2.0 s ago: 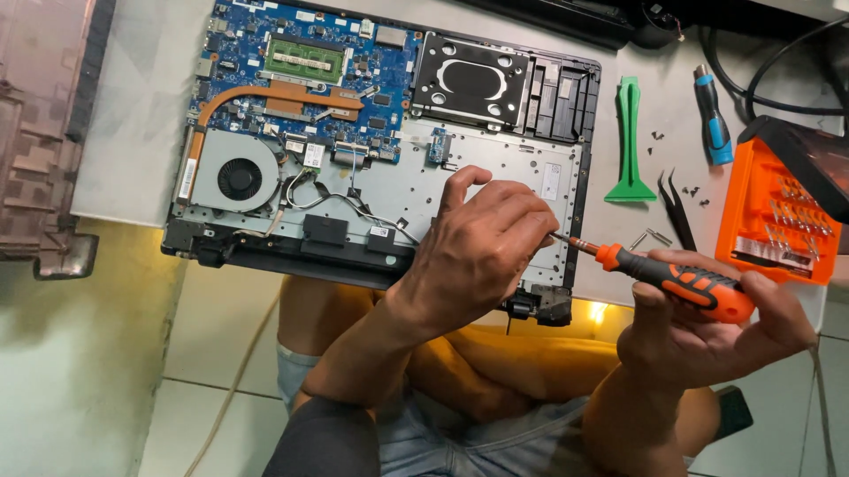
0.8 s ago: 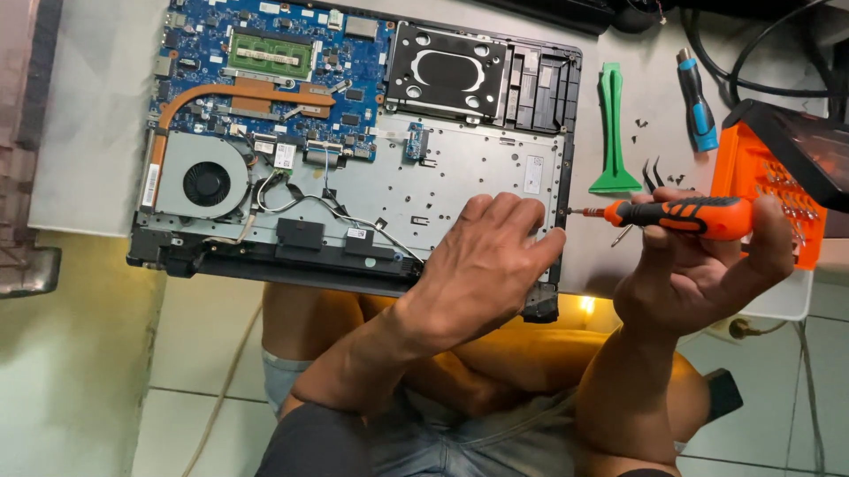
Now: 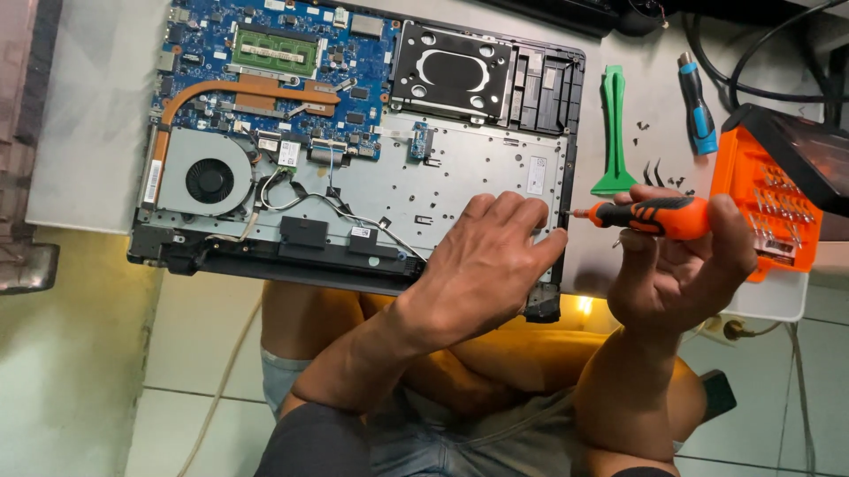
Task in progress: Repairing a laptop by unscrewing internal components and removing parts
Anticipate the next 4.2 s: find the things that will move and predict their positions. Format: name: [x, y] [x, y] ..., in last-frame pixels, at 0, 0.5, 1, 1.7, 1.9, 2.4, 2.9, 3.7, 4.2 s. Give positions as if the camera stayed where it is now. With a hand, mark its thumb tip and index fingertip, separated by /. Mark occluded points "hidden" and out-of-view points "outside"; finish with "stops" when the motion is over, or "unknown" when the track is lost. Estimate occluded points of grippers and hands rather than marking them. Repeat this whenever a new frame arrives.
orange and black screwdriver: [646, 216] [642, 212] [641, 201] [642, 200] [645, 199] [644, 196] [646, 197] stops
right hand: [644, 230]/[714, 208] [625, 228]/[685, 193] [627, 209]/[682, 157] [618, 206]/[676, 148] [620, 206]/[681, 145] [615, 207]/[688, 147] [613, 207]/[696, 152] [617, 211]/[675, 168] [621, 214]/[680, 169]

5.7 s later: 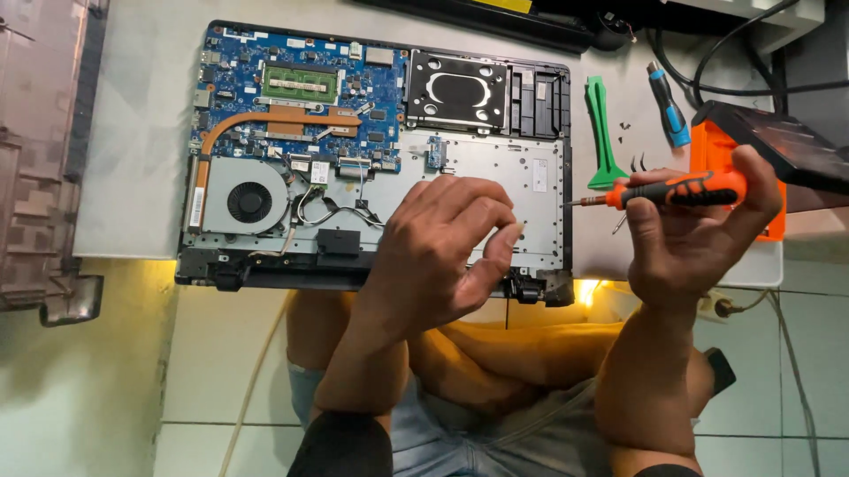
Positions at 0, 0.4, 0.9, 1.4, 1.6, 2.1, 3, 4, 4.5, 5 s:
orange and black screwdriver: [667, 192] [613, 204] [596, 199] [596, 193] [596, 197] [592, 199] [629, 210] [629, 212] [640, 226] [643, 226]
left hand: [518, 234]/[507, 232] outside outside outside outside [459, 252]/[460, 241] [538, 235]/[527, 224] [532, 232]/[524, 231] [543, 229]/[546, 224] [541, 226]/[548, 219]
right hand: [639, 198]/[727, 156] [600, 207]/[658, 188] [575, 197]/[636, 184] [571, 195]/[634, 179] [573, 198]/[633, 184] [570, 204]/[630, 185] [618, 219]/[675, 189] [614, 220]/[672, 192] [634, 238]/[686, 214] [640, 238]/[688, 215]

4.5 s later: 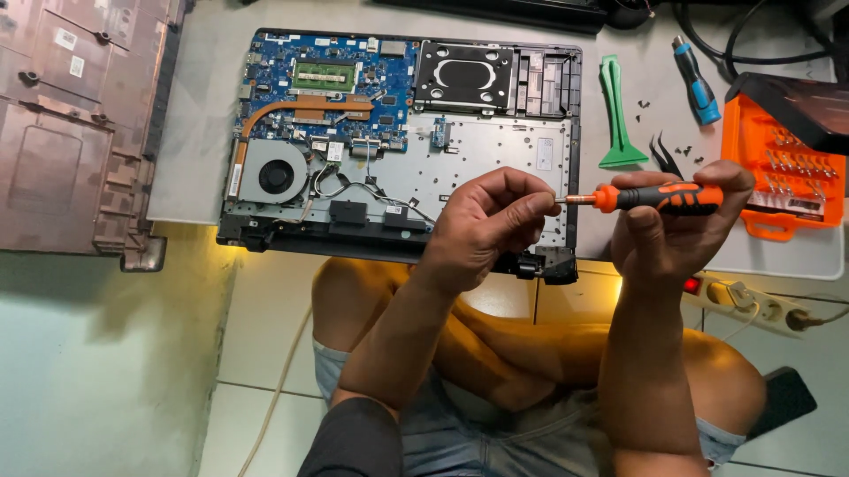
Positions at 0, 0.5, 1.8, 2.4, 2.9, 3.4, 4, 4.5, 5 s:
orange and black screwdriver: [650, 199] [653, 199] [699, 50] [625, 83] [619, 87] [614, 94] [621, 100] stops
left hand: [542, 199]/[547, 196] [542, 199]/[550, 192] [593, 273]/[570, 223] [590, 283]/[569, 223] stops
right hand: [642, 210]/[702, 185] [648, 210]/[705, 187] [688, 52]/outside [623, 94]/[662, 45] [620, 95]/[649, 53] [596, 107]/[645, 62] [603, 114]/[654, 57] [607, 117]/[659, 59] [610, 109]/[650, 55]

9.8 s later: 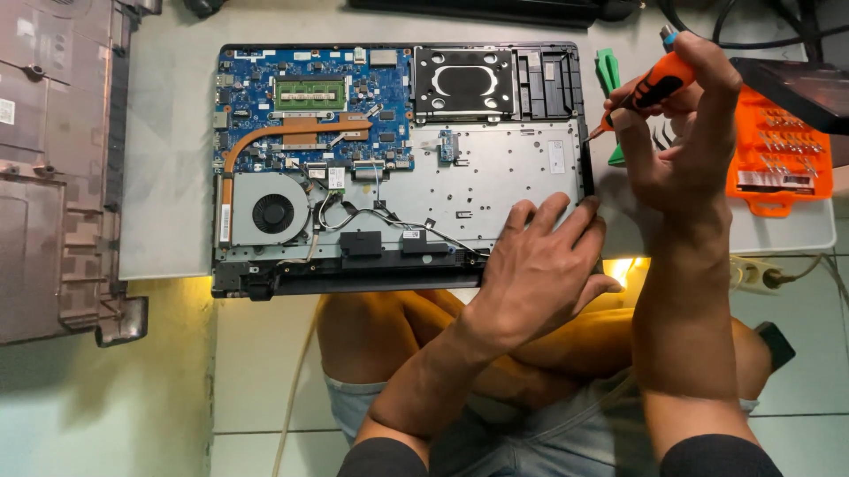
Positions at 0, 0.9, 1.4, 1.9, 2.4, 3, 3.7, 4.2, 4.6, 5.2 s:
orange and black screwdriver: [646, 91] [643, 91] [643, 91] [643, 92] [710, 92] [611, 175] [626, 200] stops
left hand: [615, 287]/[594, 225] [616, 285]/[595, 226] [616, 286]/[594, 227] [616, 286]/[594, 228] [610, 287]/[592, 229] [558, 289]/[545, 240] [546, 282]/[537, 241] [523, 302]/[506, 269] [403, 289]/[379, 273] [449, 293]/[449, 266]
right hand: [624, 103]/[675, 48] [623, 104]/[672, 49] [618, 102]/[669, 50] [617, 104]/[671, 47] [669, 112]/[768, 36] [610, 204]/[636, 156] [562, 291]/[589, 277] [581, 292]/[604, 277] [577, 295]/[603, 279] [573, 293]/[602, 270]

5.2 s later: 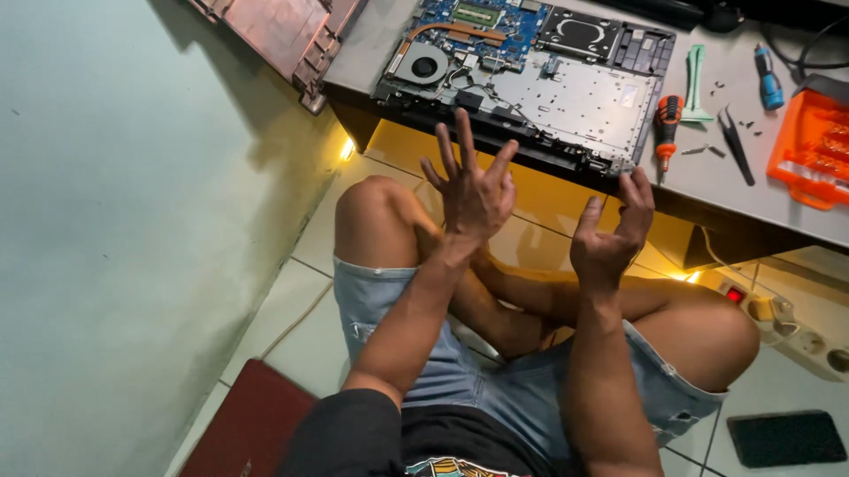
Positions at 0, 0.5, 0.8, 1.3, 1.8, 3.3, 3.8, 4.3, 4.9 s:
left hand: [504, 175]/[513, 143] [404, 158]/[413, 118] [420, 164]/[429, 122] [410, 159]/[417, 115] [430, 163]/[445, 122] [385, 85]/[384, 82] [383, 82]/[382, 74] [374, 86]/[383, 72] [377, 67]/[385, 65]

